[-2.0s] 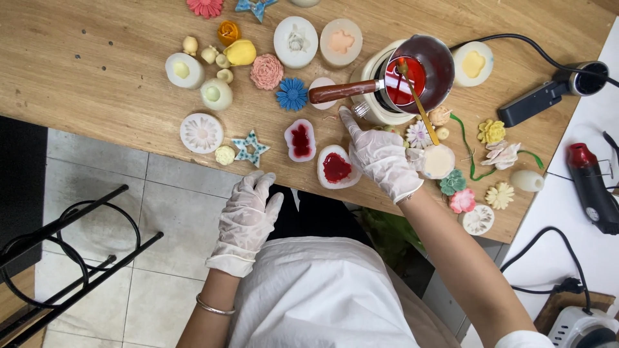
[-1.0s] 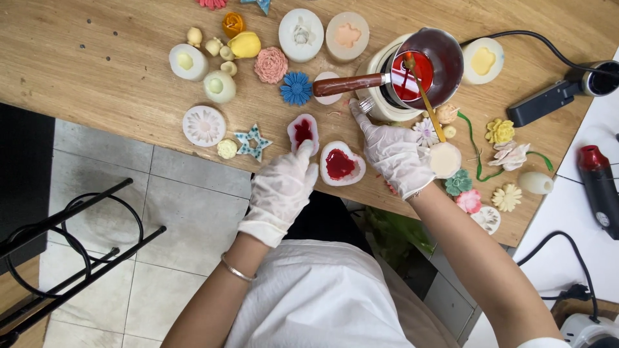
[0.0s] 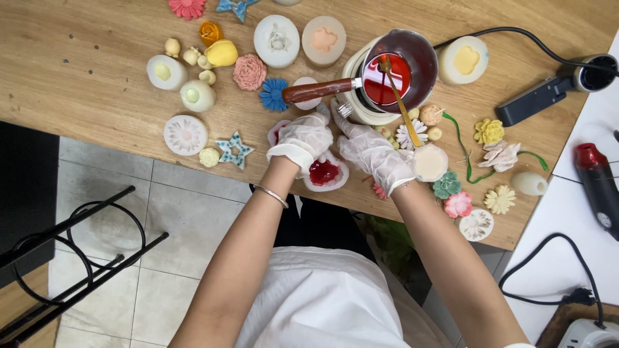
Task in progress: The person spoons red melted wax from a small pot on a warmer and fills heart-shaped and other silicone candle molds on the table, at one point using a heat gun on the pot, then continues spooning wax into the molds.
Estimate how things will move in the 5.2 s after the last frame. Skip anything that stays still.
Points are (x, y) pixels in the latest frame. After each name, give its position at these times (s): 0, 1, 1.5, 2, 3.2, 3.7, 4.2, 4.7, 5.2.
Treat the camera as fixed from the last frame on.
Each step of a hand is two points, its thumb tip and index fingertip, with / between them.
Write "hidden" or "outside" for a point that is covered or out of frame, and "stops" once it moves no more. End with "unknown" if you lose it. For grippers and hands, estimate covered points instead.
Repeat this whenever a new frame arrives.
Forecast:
long gold spoon: (400, 102) (400, 102) (393, 103) (380, 97) (405, 101) (407, 104) (410, 101) (413, 121) (410, 113)
left hand: (322, 135)/(322, 135) (323, 157)/(329, 135) (358, 82)/(375, 78) (349, 65)/(366, 72) (258, 119)/(264, 102) (255, 127)/(264, 109) (263, 124)/(273, 102) (239, 132)/(245, 110) (227, 127)/(229, 77)
right hand: (341, 140)/(335, 111) (345, 173)/(326, 130) (398, 88)/(388, 78) (394, 63)/(400, 55) (436, 103)/(432, 92) (417, 118)/(418, 96) (417, 119)/(413, 100) (425, 135)/(421, 121) (457, 219)/(489, 194)

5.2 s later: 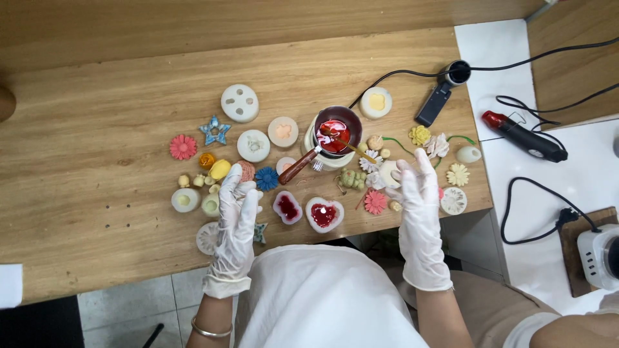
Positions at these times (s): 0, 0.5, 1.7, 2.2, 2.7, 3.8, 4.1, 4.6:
black heat gun with red nozzle: (525, 138) (525, 138) (525, 138) (518, 122) (618, 130) (392, 109) (381, 111) (374, 106)
left hand: (251, 197)/(236, 170) (423, 260)/(405, 252) (295, 185)/(299, 186) unknown
right hand: (408, 169)/(418, 151) (531, 184)/(484, 130) (527, 127)/(517, 131) (548, 117)/(542, 140) outside (392, 115)/(427, 101) (377, 120)/(406, 105) (368, 118)/(399, 101)

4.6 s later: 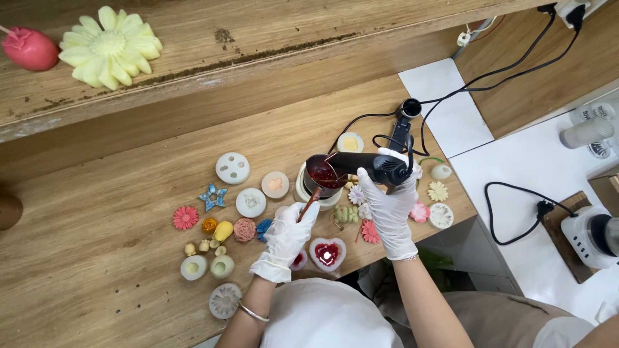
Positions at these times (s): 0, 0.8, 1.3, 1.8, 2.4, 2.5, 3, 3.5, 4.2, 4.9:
black heat gun with red nozzle: (366, 165) (357, 164) (357, 160) (360, 158) (358, 152) (358, 151) (353, 147) (353, 148) (354, 144) (362, 144)
left hand: (316, 208)/(311, 220) (312, 200)/(305, 212) (308, 209)/(313, 195) (314, 190)/(305, 212) stops
right hand: (361, 173)/(385, 155) (354, 170)/(378, 152) (356, 166)/(382, 149) (359, 160)/(385, 144) (357, 151)/(380, 136) (355, 151)/(378, 136) (348, 148)/(371, 129) (346, 149)/(367, 128) (347, 144)/(370, 122) (354, 144)/(378, 123)

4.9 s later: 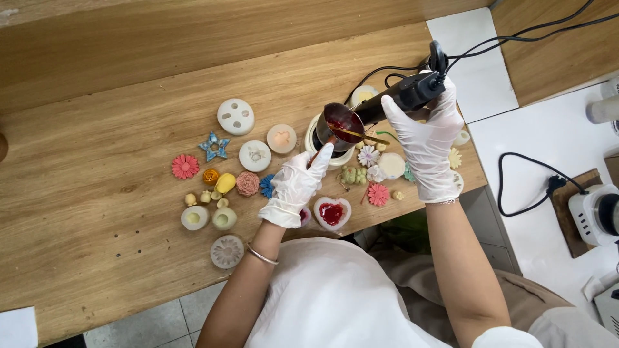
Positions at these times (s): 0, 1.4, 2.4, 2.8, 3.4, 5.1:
black heat gun with red nozzle: (397, 100) (397, 103) (395, 103) (394, 102) (428, 80) (501, 127)
left hand: (330, 148)/(320, 175) (329, 159)/(316, 171) (328, 166)/(312, 172) (327, 167)/(312, 180) (323, 173)/(311, 186) unknown
right hand: (386, 100)/(417, 76) (386, 102)/(415, 76) (379, 100)/(407, 79) (378, 98)/(405, 76) (422, 72)/(467, 47) (540, 131)/(530, 132)

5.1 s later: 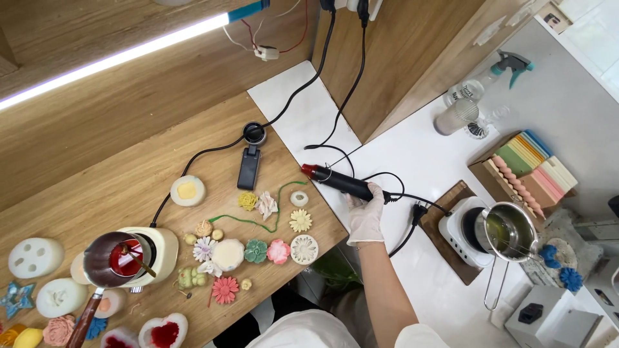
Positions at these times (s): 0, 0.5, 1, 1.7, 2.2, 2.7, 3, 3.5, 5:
small metal pot with wooden handle: (116, 259) (116, 259) (116, 259) (112, 266) (126, 256) (127, 262) (128, 262) (128, 261) (118, 259)
long gold spoon: (139, 262) (139, 262) (139, 262) (121, 273) (125, 265) (154, 275) (157, 276) (159, 281) (179, 337)
black heat gun with red nozzle: (343, 183) (345, 157) (354, 166) stops
right hand: (372, 183)/(367, 184) (370, 168)/(363, 168) (337, 248)/(331, 244) (97, 294)/(110, 279) (93, 278)/(99, 272) (145, 280)/(144, 278) (156, 275)/(151, 278) (163, 279)/(155, 282) (206, 328)/(191, 334)

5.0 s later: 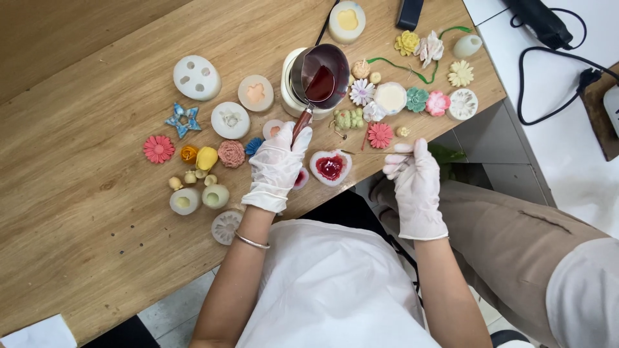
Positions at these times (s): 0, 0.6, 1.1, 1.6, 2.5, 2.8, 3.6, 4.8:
long gold spoon: (379, 153) (356, 90) (358, 93) (373, 137) (379, 104) (347, 94) (334, 96) (334, 96)
heart-shaped silicone mold: (331, 167) (331, 167) (331, 167) (331, 167) (331, 167) (331, 167) (326, 170) (319, 144)
right hand: (423, 141)/(399, 149) (389, 75)/(369, 83) (393, 78)/(373, 86) (411, 124)/(390, 128) (427, 95)/(399, 100) (374, 86)/(359, 88) (319, 194)/(329, 139) (325, 168)/(336, 126)

